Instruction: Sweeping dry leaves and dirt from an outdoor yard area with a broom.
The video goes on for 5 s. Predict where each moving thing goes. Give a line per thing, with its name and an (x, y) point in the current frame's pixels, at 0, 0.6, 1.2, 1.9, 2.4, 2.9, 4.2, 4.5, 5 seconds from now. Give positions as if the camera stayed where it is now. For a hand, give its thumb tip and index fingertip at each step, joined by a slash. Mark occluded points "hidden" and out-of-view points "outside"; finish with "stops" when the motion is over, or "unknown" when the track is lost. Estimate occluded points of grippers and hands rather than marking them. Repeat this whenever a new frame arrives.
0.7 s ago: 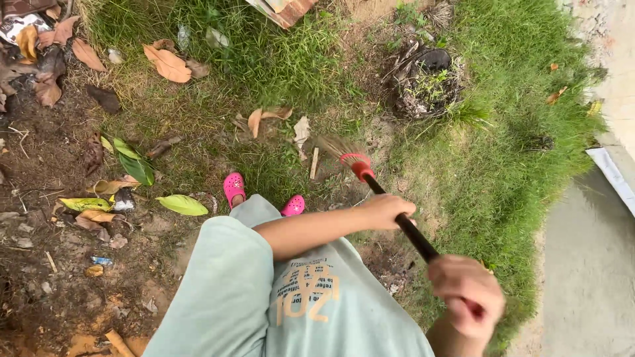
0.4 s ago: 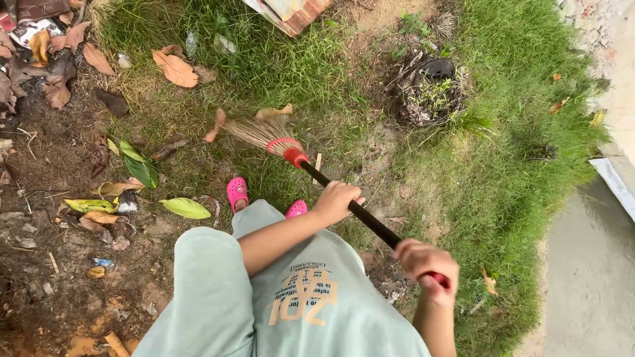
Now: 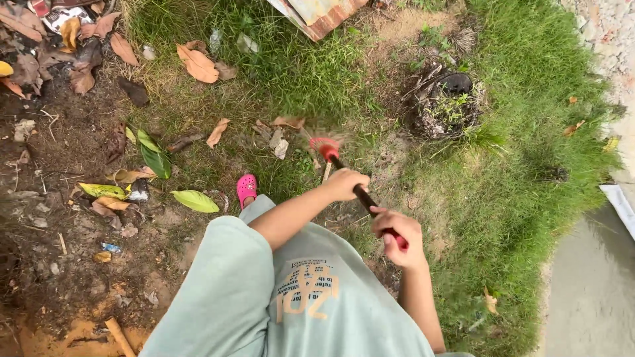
broom with black and red handle: (349, 178) (312, 179) (334, 200) (385, 215) (326, 200) (233, 150) (189, 102) (203, 122) (248, 120)
narrow orange dry leaf: (217, 132) (217, 132) (209, 136) (194, 147) (194, 147) (82, 98) (157, 102) stops
curled brown dry leaf: (289, 122) (248, 110) (192, 107) (188, 115) (157, 128) (93, 65) (126, 76) stops
pale crumpled dry leaf: (279, 145) (270, 149) (204, 154) (179, 155) stops
small pale wooden stick: (326, 172) (326, 172) (319, 170) (317, 162) stops
left hand: (368, 194)/(360, 192) (336, 197)/(335, 194) (373, 223)/(369, 221) (423, 233)/(416, 230) (356, 212)/(352, 208) (277, 169)/(275, 164) (240, 138)/(230, 125) (248, 145)/(243, 143) (292, 138)/(288, 136)
right hand: (381, 237)/(378, 236) (368, 252)/(362, 250) (436, 287)/(425, 290) (515, 335)/(498, 328) (397, 273)/(389, 275) (303, 209)/(299, 211) (279, 145)/(268, 154) (240, 107)/(236, 116) (328, 107)/(316, 105)

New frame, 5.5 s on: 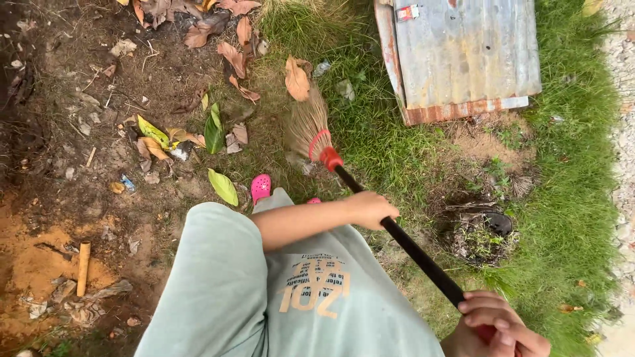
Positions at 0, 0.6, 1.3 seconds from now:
broom with black and red handle: (371, 205) (393, 179) (308, 61)
large orange dry leaf: (297, 79) (297, 79) outside
left hand: (383, 221)/(380, 218) (399, 202)/(393, 198) (323, 109)/(324, 106)
right hand: (496, 321)/(487, 314) (468, 245)/(455, 239) (391, 85)/(375, 87)

